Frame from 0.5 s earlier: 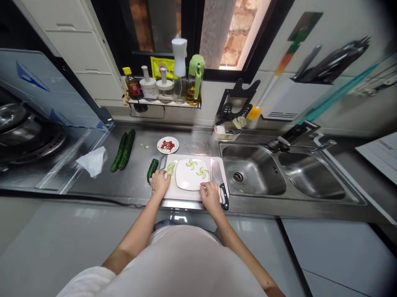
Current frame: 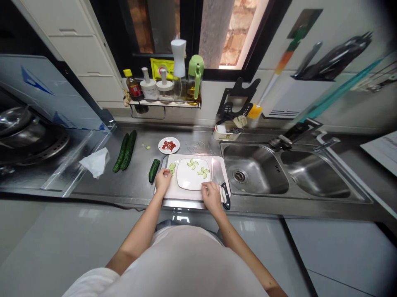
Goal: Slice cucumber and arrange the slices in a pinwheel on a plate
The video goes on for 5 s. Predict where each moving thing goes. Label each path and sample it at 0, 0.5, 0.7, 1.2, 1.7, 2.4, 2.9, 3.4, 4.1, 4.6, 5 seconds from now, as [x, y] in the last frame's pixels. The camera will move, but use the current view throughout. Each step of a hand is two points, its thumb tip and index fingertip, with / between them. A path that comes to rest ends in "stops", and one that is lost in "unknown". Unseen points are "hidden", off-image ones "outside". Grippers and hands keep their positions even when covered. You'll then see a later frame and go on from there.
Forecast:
thin cucumber slice: [171, 172] [183, 169] [186, 170] [188, 166] [189, 167] [190, 165] [192, 176] [192, 182] stops
left hand: [170, 173]/[170, 172] [181, 167]/[178, 165] [185, 168]/[182, 166] [181, 162]/[181, 162] [188, 164]/[185, 159] [192, 167]/[189, 159] [193, 175]/[189, 171] [189, 180]/[190, 176] stops
right hand: [204, 186]/[201, 185] [197, 166]/[194, 165] [190, 163]/[188, 163] [191, 163]/[191, 165] [193, 165]/[191, 166] [194, 168]/[194, 170] [196, 176]/[195, 179] [196, 182]/[195, 185] [193, 185]/[193, 185] stops

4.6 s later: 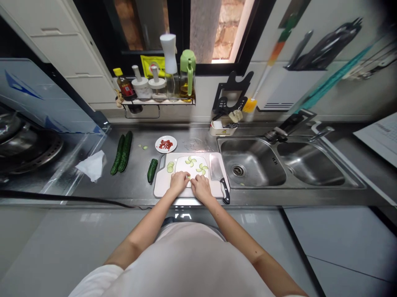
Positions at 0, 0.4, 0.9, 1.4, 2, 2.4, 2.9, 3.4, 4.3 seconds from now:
thin cucumber slice: hidden hidden hidden hidden hidden hidden [170, 167] [170, 167] [182, 167]
left hand: [189, 178]/[190, 176] [188, 178]/[190, 175] [188, 178]/[190, 176] [188, 177]/[191, 175] [186, 184]/[189, 178] [172, 170]/[172, 168] [171, 170]/[165, 169] [169, 169]/[168, 169] [181, 163]/[180, 164]
right hand: [193, 183]/[191, 182] [192, 183]/[191, 181] [193, 182]/[191, 181] [194, 181]/[191, 181] [193, 181]/[190, 179] [193, 181]/[191, 180] [196, 177]/[196, 180] [196, 174]/[195, 176] [185, 165]/[184, 166]

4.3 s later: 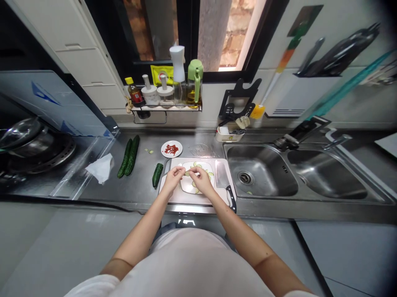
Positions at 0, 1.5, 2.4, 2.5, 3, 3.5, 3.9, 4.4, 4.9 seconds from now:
thin cucumber slice: [187, 173] [191, 169] [192, 172] [193, 173] [194, 184] [194, 185] stops
left hand: [187, 169]/[185, 170] [193, 171]/[191, 163] [193, 174]/[189, 170] [193, 175]/[189, 172] [192, 185]/[191, 183] [192, 186]/[192, 186] [192, 186]/[191, 186] [193, 189]/[196, 187] [192, 190]/[195, 189]
right hand: [190, 171]/[189, 172] [193, 172]/[194, 174] [196, 173]/[196, 174] [196, 174]/[197, 174] [198, 182]/[196, 182] [198, 183]/[196, 184] [198, 184]/[196, 184] [198, 183]/[197, 184] [203, 181]/[203, 182]

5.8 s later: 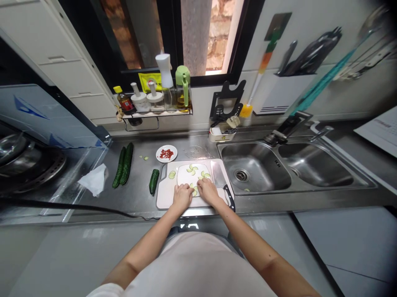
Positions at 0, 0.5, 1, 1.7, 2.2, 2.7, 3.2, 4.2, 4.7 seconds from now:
thin cucumber slice: hidden hidden [172, 175] [172, 174] [172, 173] [187, 176] [186, 177] stops
left hand: [191, 192]/[194, 191] [191, 191]/[194, 191] [184, 185]/[187, 181] [171, 176]/[168, 175] [172, 175]/[172, 173] [186, 180]/[185, 176] [185, 174]/[184, 175] [185, 178]/[182, 172] [184, 177]/[182, 170]
right hand: [199, 185]/[198, 186] [197, 185]/[197, 188] [198, 182]/[196, 182] [203, 184]/[201, 185] [203, 184]/[200, 185] [192, 177]/[189, 176] [190, 176]/[190, 179] [187, 178]/[186, 180] [186, 177]/[186, 180]

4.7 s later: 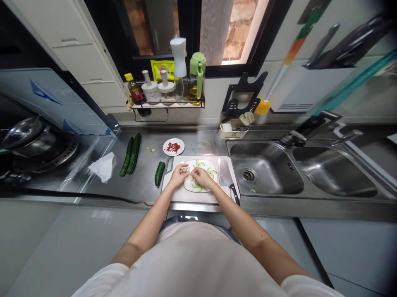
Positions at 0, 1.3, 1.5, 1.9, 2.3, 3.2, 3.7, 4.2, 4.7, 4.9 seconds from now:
left hand: [191, 173]/[189, 165] [186, 173]/[188, 166] [186, 172]/[187, 167] [186, 172]/[187, 168] [186, 172]/[187, 167] [186, 171]/[187, 167] [184, 170]/[184, 165] [177, 169]/[176, 164] stops
right hand: [192, 173]/[192, 175] [190, 172]/[190, 172] [190, 172]/[190, 172] [191, 175]/[190, 175] [190, 175]/[190, 174] [189, 175]/[189, 174] [197, 171]/[196, 168] [216, 179]/[214, 178] [215, 181]/[213, 180] [214, 181]/[211, 180]

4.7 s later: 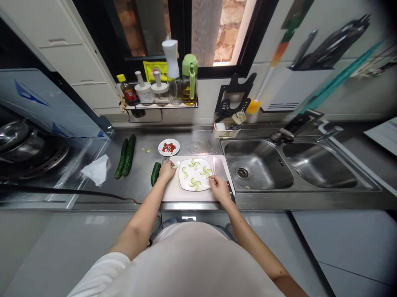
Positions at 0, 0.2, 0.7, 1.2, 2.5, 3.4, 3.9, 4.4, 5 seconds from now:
thin cucumber slice: [174, 166] [175, 166] [179, 165] [184, 161] [186, 165] [187, 168] [184, 170] stops
left hand: [175, 168]/[173, 166] [174, 168]/[174, 165] [180, 166]/[178, 161] [188, 167]/[185, 158] [189, 168]/[187, 159] [186, 171]/[186, 168] [183, 173]/[183, 171] stops
right hand: [211, 179]/[208, 178] [210, 179]/[207, 178] [205, 171]/[202, 169] [186, 164]/[185, 165] [190, 163]/[191, 166] [190, 167]/[189, 169] [188, 169]/[187, 170] stops

